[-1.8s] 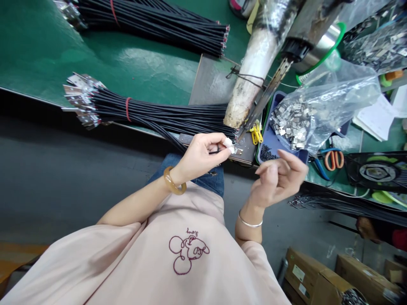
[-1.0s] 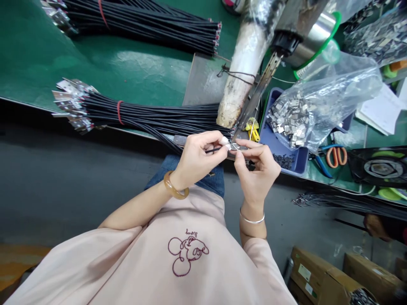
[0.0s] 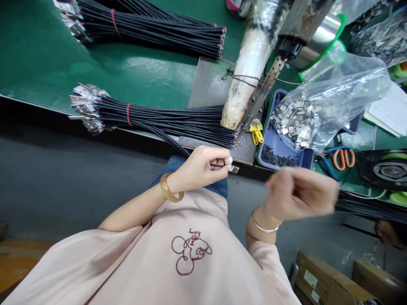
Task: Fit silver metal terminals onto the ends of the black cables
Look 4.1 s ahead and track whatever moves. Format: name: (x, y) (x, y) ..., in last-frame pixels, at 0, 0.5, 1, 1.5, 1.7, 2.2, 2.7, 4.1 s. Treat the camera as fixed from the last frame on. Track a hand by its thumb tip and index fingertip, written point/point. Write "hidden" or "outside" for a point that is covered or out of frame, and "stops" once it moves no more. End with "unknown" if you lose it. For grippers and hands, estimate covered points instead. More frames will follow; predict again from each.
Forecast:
silver metal terminal: hidden hidden hidden (266, 163) (242, 156) (233, 154) (231, 155) (239, 147)
left hand: (226, 168)/(225, 172) (214, 142)/(218, 141) (214, 136)/(217, 140) (225, 154)/(231, 156) (227, 154)/(232, 153) (231, 155)/(221, 168) (229, 159)/(219, 169) (231, 151)/(226, 158)
right hand: (279, 165)/(277, 165) (288, 134)/(288, 137) (286, 146)/(283, 148) (271, 158)/(277, 165) (247, 159)/(249, 164) (235, 155)/(232, 155) (232, 161)/(229, 158) (244, 160)/(246, 159)

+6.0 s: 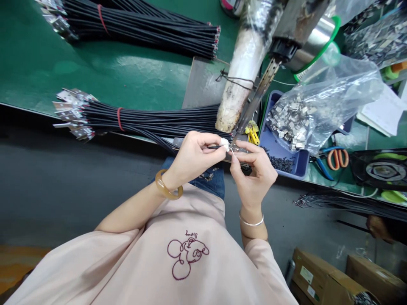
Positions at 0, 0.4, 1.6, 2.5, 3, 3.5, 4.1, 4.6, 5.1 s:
silver metal terminal: (233, 147) (233, 150) (232, 150) (230, 159) (232, 168) (234, 159) (232, 150) (231, 150) (232, 158)
left hand: (227, 149)/(228, 155) (227, 153)/(229, 158) (226, 151)/(223, 155) (219, 160)/(213, 172) (222, 170)/(223, 169) (223, 158)/(219, 167) (221, 160)/(221, 160) (220, 160)/(219, 161) (224, 159)/(222, 165)
right hand: (234, 157)/(232, 159) (234, 161)/(233, 164) (232, 159)/(230, 163) (245, 170)/(247, 167) (260, 159)/(257, 161) (271, 143)/(274, 148) (235, 154)/(229, 159) (232, 155)/(228, 161) (264, 164)/(274, 158)

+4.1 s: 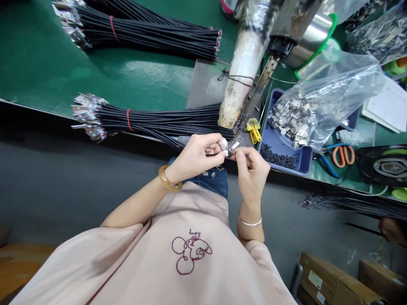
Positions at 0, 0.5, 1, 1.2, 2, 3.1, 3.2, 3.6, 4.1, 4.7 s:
silver metal terminal: hidden hidden hidden hidden hidden hidden (284, 139) (284, 142) (277, 142) (232, 150)
left hand: (224, 156)/(223, 156) (223, 156)/(222, 157) (226, 155)/(225, 160) (226, 152)/(224, 160) (229, 149)/(226, 155) (217, 141)/(218, 144) (216, 143)/(218, 147) (217, 144)/(219, 150) (226, 157)/(228, 160) (227, 155)/(226, 157)
right hand: (238, 150)/(232, 155) (234, 151)/(230, 158) (266, 158)/(275, 151) (238, 157)/(239, 158) (237, 154)/(237, 159) (283, 136)/(284, 139) (284, 141)/(285, 144) (283, 149)/(283, 152) (278, 142)/(279, 149) (235, 154)/(233, 154)

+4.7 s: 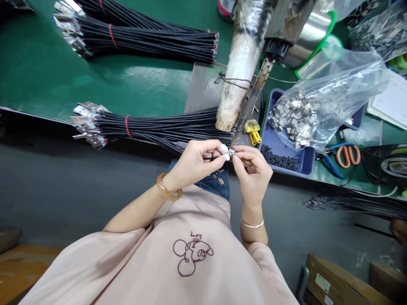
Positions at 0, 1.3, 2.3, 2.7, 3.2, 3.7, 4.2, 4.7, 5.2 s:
silver metal terminal: (231, 152) (231, 157) (247, 152) (229, 153) (244, 149) (236, 151) (241, 150) (230, 150) (229, 150)
left hand: (226, 157)/(226, 160) (225, 161)/(220, 170) (223, 162)/(223, 166) (222, 161)/(223, 164) (226, 159)/(227, 161) (225, 155)/(226, 159) (228, 154)/(226, 155) (226, 159)/(227, 160) (225, 158)/(224, 164)
right hand: (234, 157)/(232, 156) (228, 162)/(230, 164) (244, 162)/(242, 158) (231, 165)/(227, 159) (243, 164)/(240, 159) (239, 164)/(239, 162) (241, 162)/(242, 162) (231, 158)/(231, 156) (233, 160)/(231, 159)

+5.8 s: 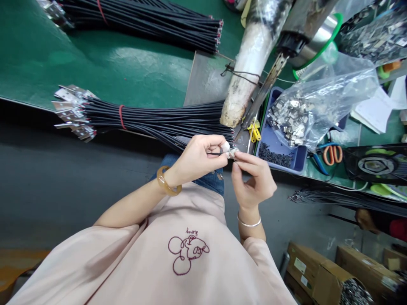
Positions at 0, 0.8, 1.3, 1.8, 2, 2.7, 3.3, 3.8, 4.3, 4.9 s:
silver metal terminal: (234, 152) (234, 145) (234, 145) (237, 148) (236, 147) (238, 148) (234, 150) (237, 144) (236, 147) (236, 150)
left hand: (226, 158)/(223, 161) (228, 146)/(226, 152) (229, 146)/(223, 155) (226, 150)/(229, 155) (226, 147)/(228, 153) (227, 147)/(230, 152) (230, 151)/(230, 151) (229, 147)/(231, 145) (230, 149)/(230, 147) (225, 156)/(225, 162)
right hand: (237, 163)/(240, 164) (235, 157)/(234, 161) (233, 160)/(232, 164) (239, 155)/(238, 157) (238, 157)/(237, 159) (239, 158)/(239, 162) (236, 155)/(237, 158) (237, 152)/(237, 153) (236, 157)/(236, 158) (232, 157)/(232, 164)

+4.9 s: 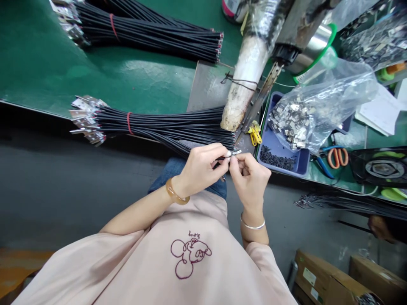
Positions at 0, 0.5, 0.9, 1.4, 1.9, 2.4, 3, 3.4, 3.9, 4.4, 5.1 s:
silver metal terminal: (236, 152) (235, 168) (234, 153) (236, 151) (235, 151) (235, 152) (235, 158) (233, 168) (235, 154) (236, 152) (235, 149)
left hand: (226, 159)/(225, 164) (232, 166)/(227, 169) (229, 155)/(226, 156) (228, 157)/(224, 158) (227, 158)/(223, 159) (226, 159)/(223, 160) (228, 158)/(224, 163) (231, 170)/(228, 174) (229, 155)/(226, 159) (230, 152)/(229, 156) (231, 150)/(228, 155)
right hand: (233, 159)/(233, 166) (282, 144)/(287, 150) (272, 151)/(272, 153) (240, 151)/(235, 158) (239, 151)/(234, 159) (241, 151)/(236, 161) (235, 162)/(240, 153) (236, 158)/(233, 161) (268, 165)/(266, 152) (263, 165)/(259, 157) (241, 151)/(243, 154)

